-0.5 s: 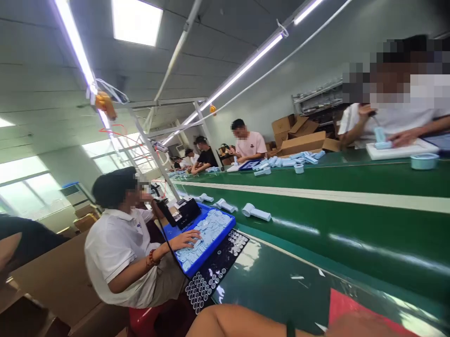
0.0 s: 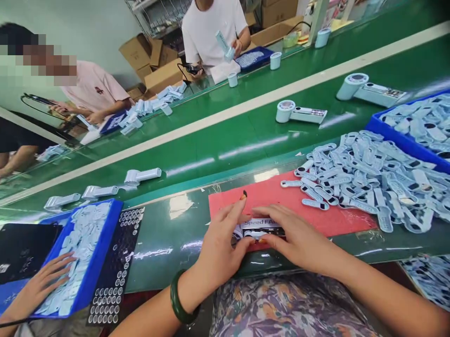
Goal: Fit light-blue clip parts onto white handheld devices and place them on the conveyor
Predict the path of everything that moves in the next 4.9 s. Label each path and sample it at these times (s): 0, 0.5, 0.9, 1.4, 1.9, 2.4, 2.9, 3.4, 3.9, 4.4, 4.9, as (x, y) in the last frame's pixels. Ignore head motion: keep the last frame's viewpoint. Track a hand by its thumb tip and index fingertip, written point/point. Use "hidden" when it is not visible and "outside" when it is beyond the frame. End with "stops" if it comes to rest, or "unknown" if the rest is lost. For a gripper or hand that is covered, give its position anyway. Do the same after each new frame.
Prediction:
white handheld fan body: (256, 229) (255, 233) (257, 230) (238, 142) (242, 129) stops
white handheld fan body: (143, 175) (143, 175) (143, 175) (143, 175) (143, 175) (158, 176) (238, 196) (244, 214) (246, 216) (249, 221) (257, 228)
light-blue clip part: hidden hidden hidden (311, 200) (285, 213) (272, 215) (278, 215) (257, 211) (257, 213) (259, 221) (263, 225)
left hand: (248, 237)/(245, 199) (249, 238)/(248, 202) (248, 235)/(253, 202) (226, 143)/(246, 120) (180, 151)/(164, 126) (151, 179)/(138, 158) (229, 204)/(226, 184) (254, 220)/(246, 186) (253, 215)/(250, 186) (256, 224)/(253, 194) (259, 234)/(256, 199)
right hand: (264, 232)/(252, 215) (265, 235)/(250, 215) (270, 232)/(259, 213) (312, 208)/(311, 202) (289, 210)/(285, 202) (277, 220)/(268, 215) (285, 217)/(278, 215) (265, 213)/(260, 211) (264, 210)/(259, 213) (268, 220)/(267, 225) (270, 228)/(258, 218)

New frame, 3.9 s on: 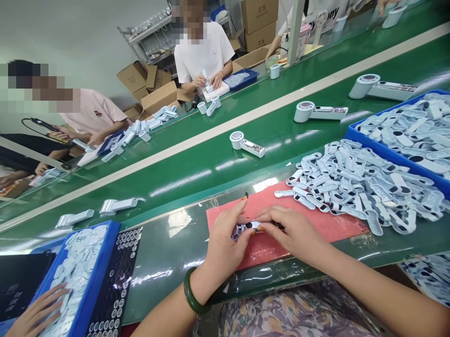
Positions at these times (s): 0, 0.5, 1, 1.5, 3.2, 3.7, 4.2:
white handheld fan body: (245, 229) (253, 237) (262, 241) (270, 245) (225, 146) stops
white handheld fan body: (119, 205) (119, 205) (119, 205) (119, 205) hidden (257, 218) (242, 220)
light-blue clip part: (255, 226) (257, 234) (261, 237) (266, 238) hidden hidden hidden
light-blue clip part: hidden hidden hidden hidden (254, 218) (276, 212) (254, 219)
left hand: (251, 229)/(245, 200) (254, 238)/(248, 207) (258, 247)/(251, 212) (260, 250)/(259, 218) unknown
right hand: (261, 222)/(256, 226) (265, 232)/(264, 237) (268, 240)/(256, 230) (269, 244)/(255, 232) (263, 220)/(258, 218) (285, 214)/(278, 215) (263, 215)/(265, 222)

